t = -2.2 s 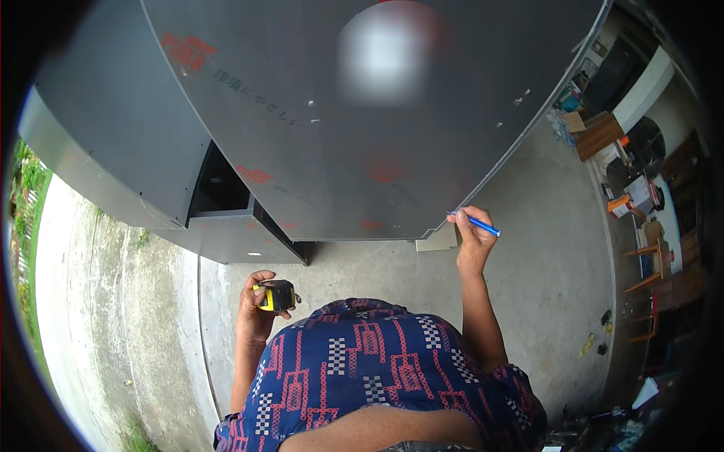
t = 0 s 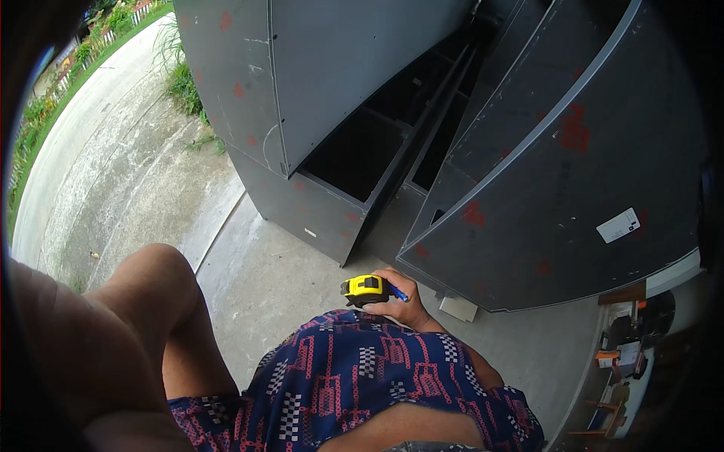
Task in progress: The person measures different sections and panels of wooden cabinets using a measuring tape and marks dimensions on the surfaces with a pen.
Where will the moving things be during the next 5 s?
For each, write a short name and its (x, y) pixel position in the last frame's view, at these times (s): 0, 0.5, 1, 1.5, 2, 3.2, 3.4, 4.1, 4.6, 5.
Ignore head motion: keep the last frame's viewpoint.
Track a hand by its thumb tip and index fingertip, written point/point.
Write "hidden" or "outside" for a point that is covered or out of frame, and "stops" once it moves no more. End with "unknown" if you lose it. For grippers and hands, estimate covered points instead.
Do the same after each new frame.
yellow and black tape measure: (365, 290) (371, 286) (367, 278) (369, 260) (399, 278) (404, 271) (404, 270) (414, 295) (403, 294) (434, 256)
blue pen: (397, 292) (402, 289) (398, 280) (405, 274) (433, 299) (435, 295) (434, 291) (440, 308) (425, 308) (453, 281)
right hand: (368, 307)/(370, 277) (372, 305)/(376, 273) (371, 295)/(374, 265) (367, 282)/(380, 245) (387, 301)/(409, 263) (394, 284)/(420, 251) (390, 280)/(419, 251) (396, 304)/(423, 278) (397, 300)/(415, 278) (440, 263)/(451, 242)

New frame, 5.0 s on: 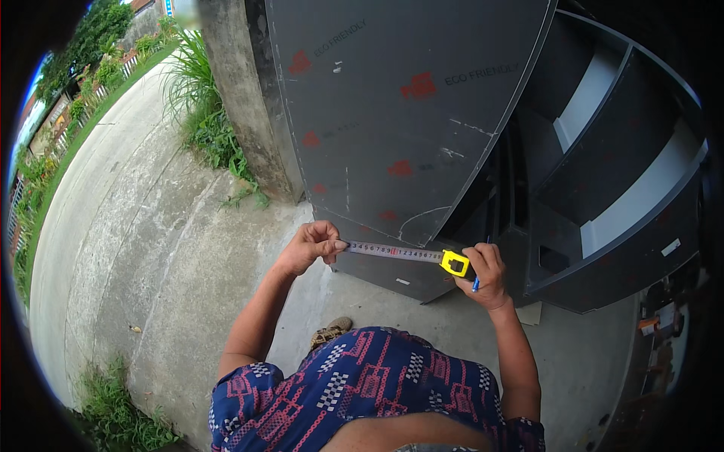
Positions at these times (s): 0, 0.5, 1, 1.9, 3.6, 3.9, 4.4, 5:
yellow and black tape measure: (457, 264) (480, 240) (469, 247) (469, 251) (455, 247) stops
blue pen: (476, 282) (496, 267) (478, 278) (473, 278) (460, 273) stops
left hand: (342, 244)/(334, 243) (297, 197)/(294, 196) (303, 186)/(301, 183) (302, 185)/(301, 181) (304, 185)/(306, 180) (304, 185)/(303, 182) (306, 185)/(307, 180) (307, 184)/(309, 178)
right hand: (464, 271)/(469, 252) (491, 257)/(497, 236) (477, 259)/(491, 247) (469, 260)/(484, 249) (457, 254)/(471, 241) stops

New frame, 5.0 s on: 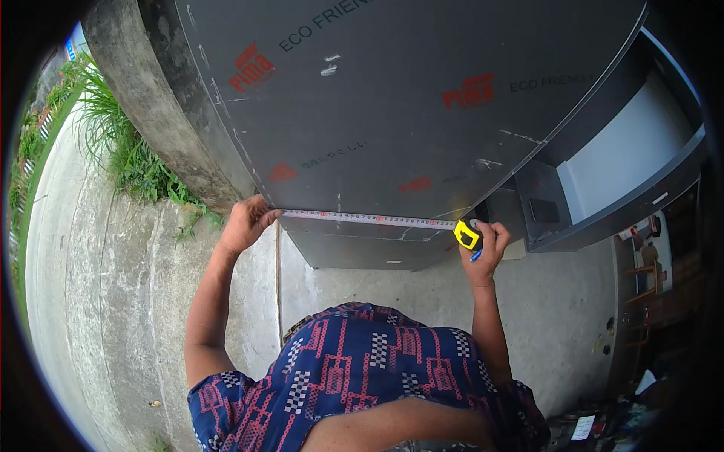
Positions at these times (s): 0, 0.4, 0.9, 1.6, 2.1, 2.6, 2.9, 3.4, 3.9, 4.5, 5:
yellow and black tape measure: (468, 235) (467, 238) (388, 268) (358, 270) (321, 276) (322, 276) (350, 271) (397, 255) (409, 233) (435, 231) (541, 194)
blue pen: (476, 255) (476, 257) (410, 286) (418, 260) (462, 240) (463, 236) (426, 262) (431, 249) (456, 228) (479, 223) (565, 199)
left hand: (279, 212)/(278, 203) (281, 224)/(269, 228) (369, 264)/(353, 271) (350, 264)/(363, 261) (305, 266)/(323, 269) (308, 266)/(323, 266) (348, 267)/(351, 248) (389, 245)/(389, 207) (375, 219)/(372, 215) (294, 220)/(287, 231) (216, 163)/(205, 163)
right hand: (463, 237)/(479, 222) (463, 242)/(478, 226) (395, 272)/(399, 252) (401, 263)/(407, 242) (453, 225)/(448, 223) (452, 224)/(449, 221) (403, 268)/(412, 241) (388, 267)/(409, 234) (405, 241)/(424, 212) (417, 241)/(450, 204) (527, 193)/(555, 170)

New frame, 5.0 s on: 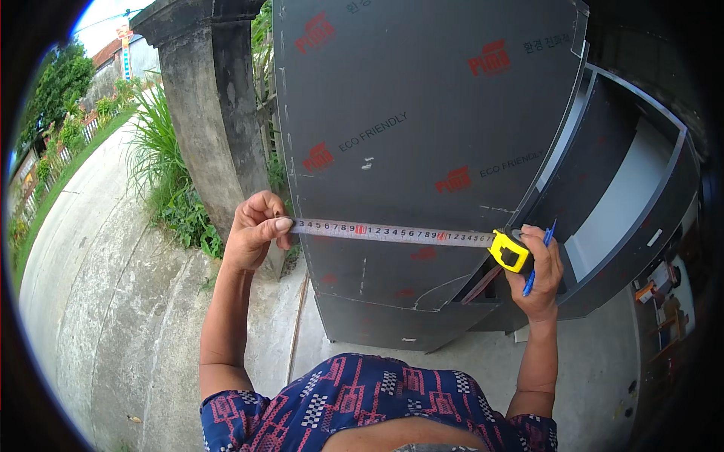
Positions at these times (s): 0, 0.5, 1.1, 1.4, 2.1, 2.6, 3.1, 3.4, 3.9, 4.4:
yellow and black tape measure: (510, 252) (539, 230) (529, 229) stops
blue pen: (540, 258) (562, 243) (551, 241) stops
left hand: (289, 219)/(278, 218) (286, 174)/(278, 175) (289, 173)/(273, 179) (290, 174)/(272, 178) (289, 174)/(279, 177) (291, 175)/(280, 175) (292, 173)/(279, 182) stops
right hand: (512, 259)/(526, 236) (541, 241)/(554, 219) (530, 239)/(545, 218) stops

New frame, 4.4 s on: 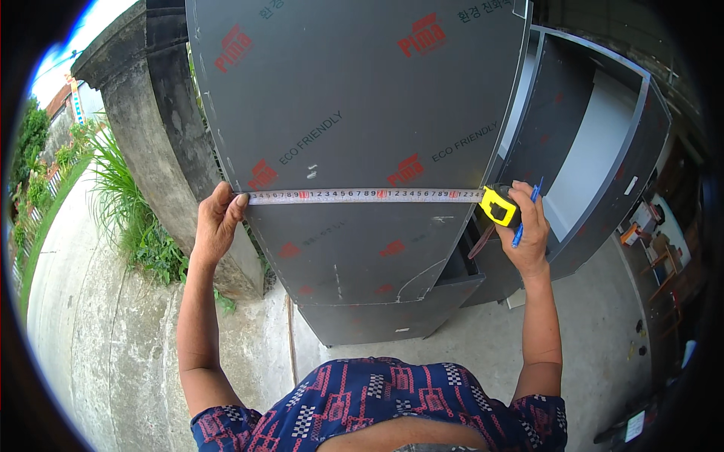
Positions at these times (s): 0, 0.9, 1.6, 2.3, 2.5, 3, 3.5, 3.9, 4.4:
yellow and black tape measure: (500, 207) (499, 210) (496, 281) (498, 302) (443, 313) (334, 355) (326, 346) (335, 343) (341, 341)
blue pen: (527, 212) (527, 214) (527, 279) (528, 293) (562, 258) (591, 4) outside outside (493, 79)
left hand: (245, 193)/(234, 207) (315, 234)/(293, 250) (475, 282)/(457, 286) (504, 320)/(488, 286) (453, 328)/(437, 298) (335, 360)/(328, 337) (329, 348)/(321, 327) (342, 348)/(336, 328) (347, 352)/(337, 327)
right hand: (501, 217)/(513, 190) (500, 218)/(513, 195) (497, 291)/(518, 264) (498, 324)/(517, 279) (536, 281)/(547, 239) outside outside outside (419, 83)/(413, 62)

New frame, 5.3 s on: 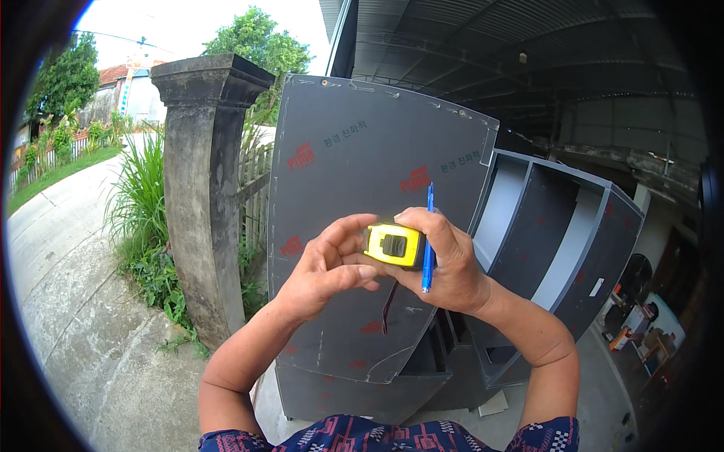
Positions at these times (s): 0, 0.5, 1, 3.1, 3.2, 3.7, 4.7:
yellow and black tape measure: (393, 244) (403, 243) (450, 233) (513, 139) stops
blue pen: (429, 237) (438, 233) (477, 228) (536, 140) stops
left hand: (371, 269)/(372, 219) (371, 231)/(365, 243) (306, 197)/(309, 210) (286, 81)/(276, 92) stops
right hand: (381, 268)/(400, 222) (388, 267)/(410, 222) (434, 251)/(456, 216) (508, 155)/(520, 126) stops

